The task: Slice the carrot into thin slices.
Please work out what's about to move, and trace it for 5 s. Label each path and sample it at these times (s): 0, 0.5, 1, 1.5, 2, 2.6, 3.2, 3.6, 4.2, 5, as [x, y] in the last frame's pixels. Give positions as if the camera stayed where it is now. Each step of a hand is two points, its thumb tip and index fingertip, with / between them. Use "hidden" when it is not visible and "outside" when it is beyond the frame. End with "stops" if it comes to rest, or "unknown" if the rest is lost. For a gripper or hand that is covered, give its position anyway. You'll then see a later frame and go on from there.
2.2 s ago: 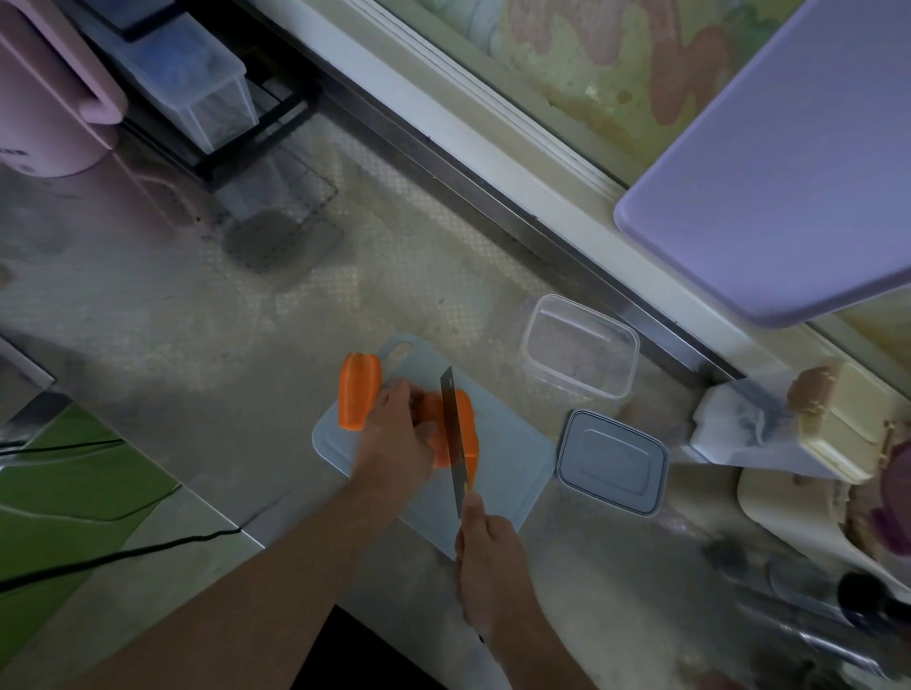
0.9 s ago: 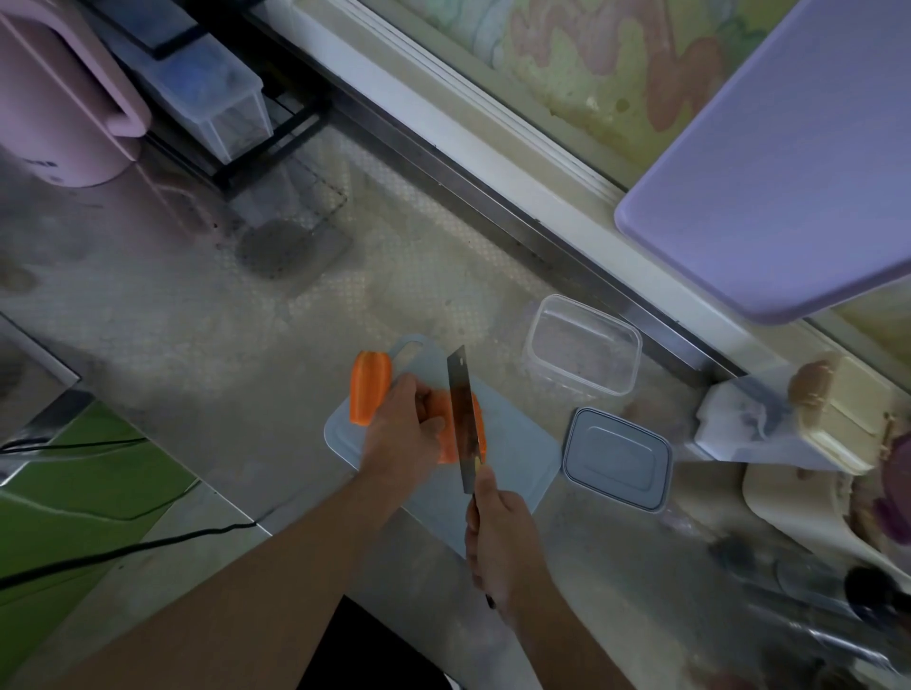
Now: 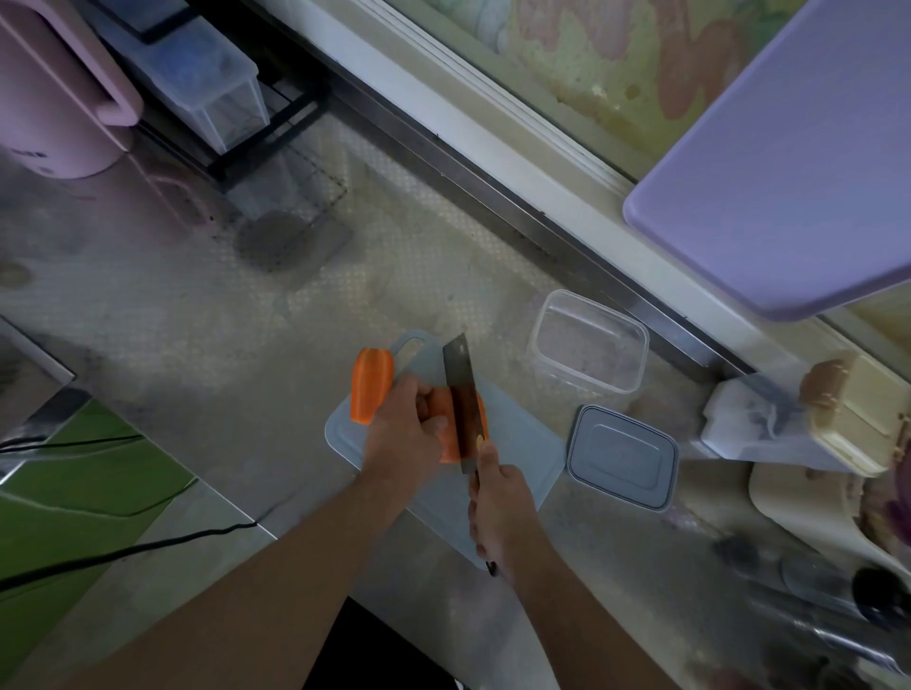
kitchen knife: [464, 410] [464, 440] [468, 421] [463, 428] [461, 414] [463, 444] [462, 428] [461, 448] [455, 409] [462, 436]
right hand: [488, 439]/[476, 487] [477, 483]/[459, 531] [485, 465]/[481, 523] [479, 472]/[466, 525] [469, 457]/[458, 505] [478, 491]/[461, 542] [482, 475]/[473, 537] [475, 496]/[455, 557] [467, 446]/[450, 495] [484, 475]/[457, 517]

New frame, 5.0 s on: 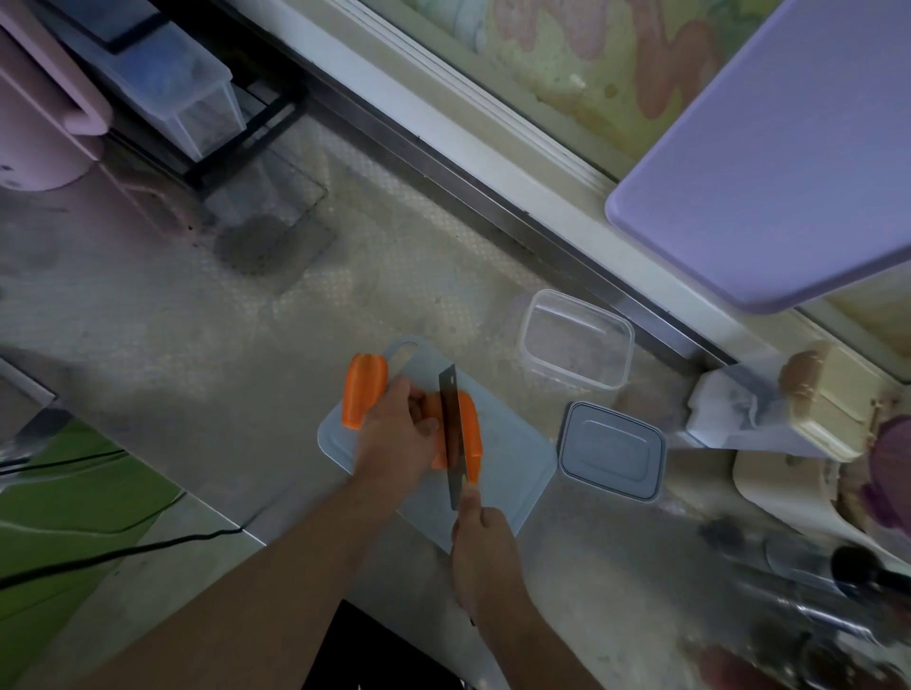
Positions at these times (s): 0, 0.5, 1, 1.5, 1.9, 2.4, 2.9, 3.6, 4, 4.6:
kitchen knife: [454, 440] [446, 410] [450, 440] [458, 413] [450, 420] [451, 423] [449, 426] [445, 411] [457, 455] [455, 428]
right hand: [477, 478]/[452, 520] [459, 442]/[439, 480] [467, 479]/[452, 525] [474, 453]/[467, 501] [469, 460]/[458, 510] [469, 465]/[460, 516] [468, 467]/[457, 519] [456, 447]/[443, 488] [471, 488]/[458, 540] [471, 468]/[461, 519]

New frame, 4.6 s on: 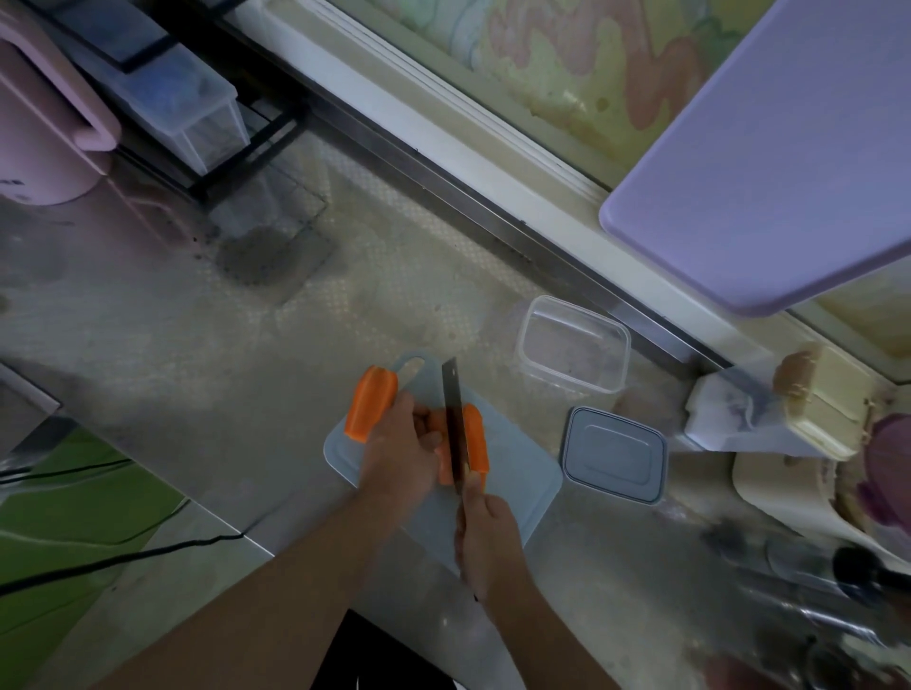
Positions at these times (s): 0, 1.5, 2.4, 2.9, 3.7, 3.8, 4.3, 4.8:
kitchen knife: [455, 431] [455, 451] [457, 465] [452, 447] [451, 444] [453, 434] [463, 441] [457, 447]
right hand: [472, 471]/[463, 521] [475, 496]/[465, 557] [476, 506]/[463, 562] [473, 482]/[457, 533] [458, 486]/[441, 530] [463, 471]/[450, 522] [481, 485]/[477, 547] [475, 490]/[469, 555]

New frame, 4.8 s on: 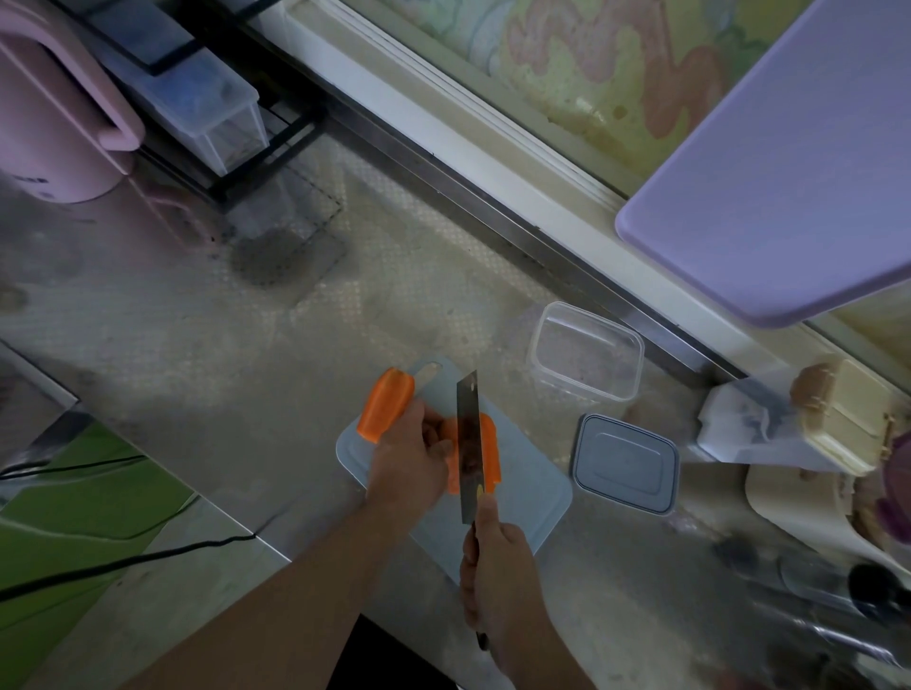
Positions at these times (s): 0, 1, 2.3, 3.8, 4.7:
kitchen knife: [470, 452] [462, 480] [469, 458] [463, 437] [478, 455]
right hand: [487, 496]/[481, 561] [490, 517]/[468, 550] [486, 502]/[480, 563] [473, 471]/[459, 518] [495, 503]/[489, 561]

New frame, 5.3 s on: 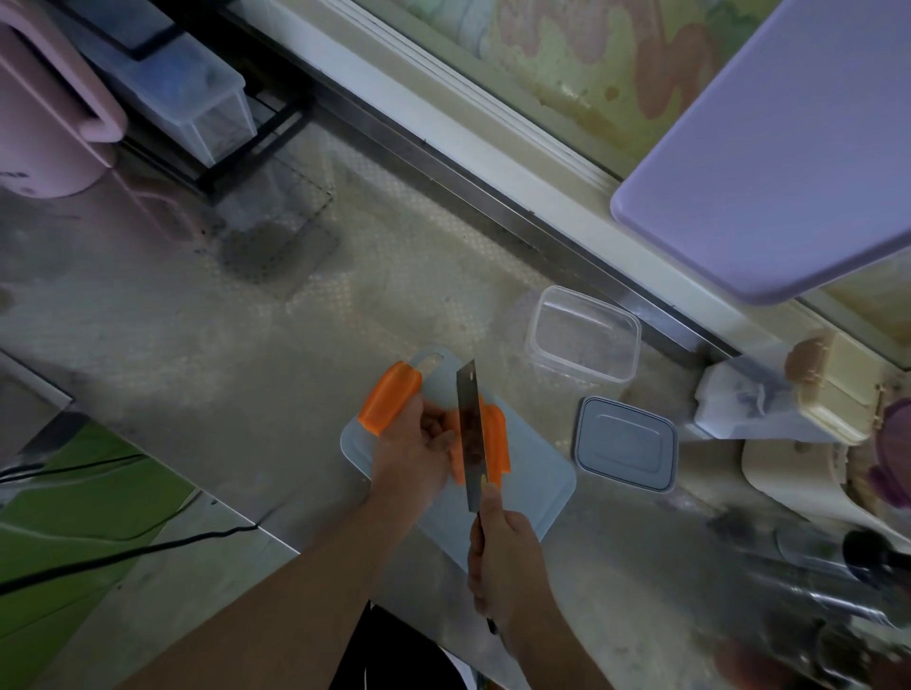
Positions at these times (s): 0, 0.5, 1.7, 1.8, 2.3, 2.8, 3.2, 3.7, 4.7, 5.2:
kitchen knife: [473, 441] [473, 445] [472, 446] [472, 447] [468, 447] [472, 460] [466, 436] [470, 441] [470, 451] [467, 441]
right hand: [490, 486]/[484, 541] [491, 490]/[485, 546] [487, 492]/[482, 549] [485, 498]/[479, 552] [483, 487]/[472, 537] [491, 499]/[481, 551] [480, 477]/[465, 521] [483, 482]/[471, 531] [487, 496]/[478, 551] [482, 482]/[467, 530]

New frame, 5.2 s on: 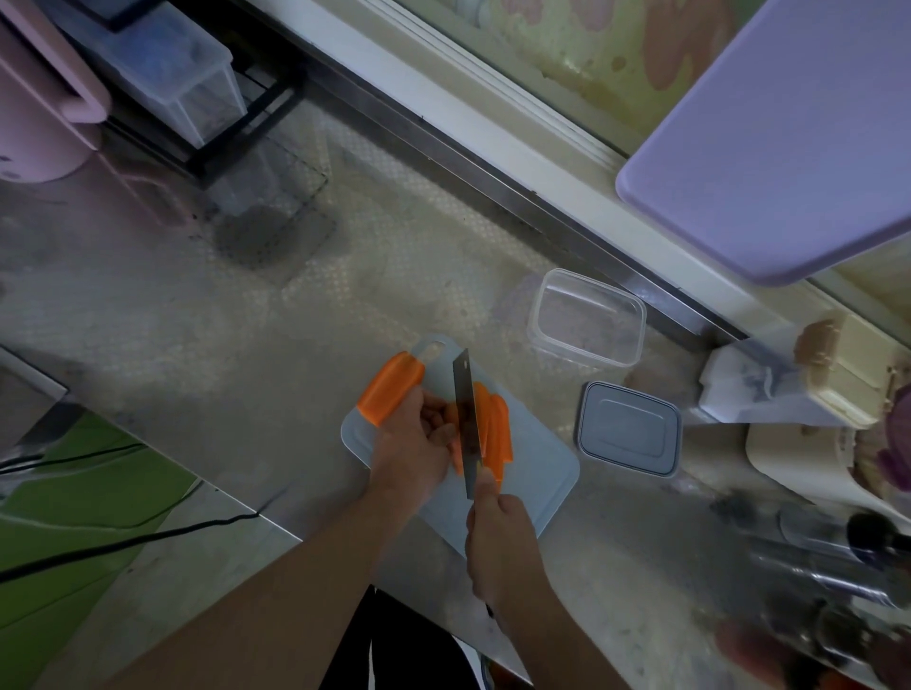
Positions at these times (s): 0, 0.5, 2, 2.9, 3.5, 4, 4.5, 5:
kitchen knife: [468, 428] [471, 456] [468, 438] [471, 435] [483, 428] [477, 434] stops
right hand: [484, 469]/[470, 517] [490, 502]/[476, 548] [486, 483]/[466, 530] [487, 476]/[473, 524] [501, 476]/[495, 531] [495, 480]/[492, 538] stops

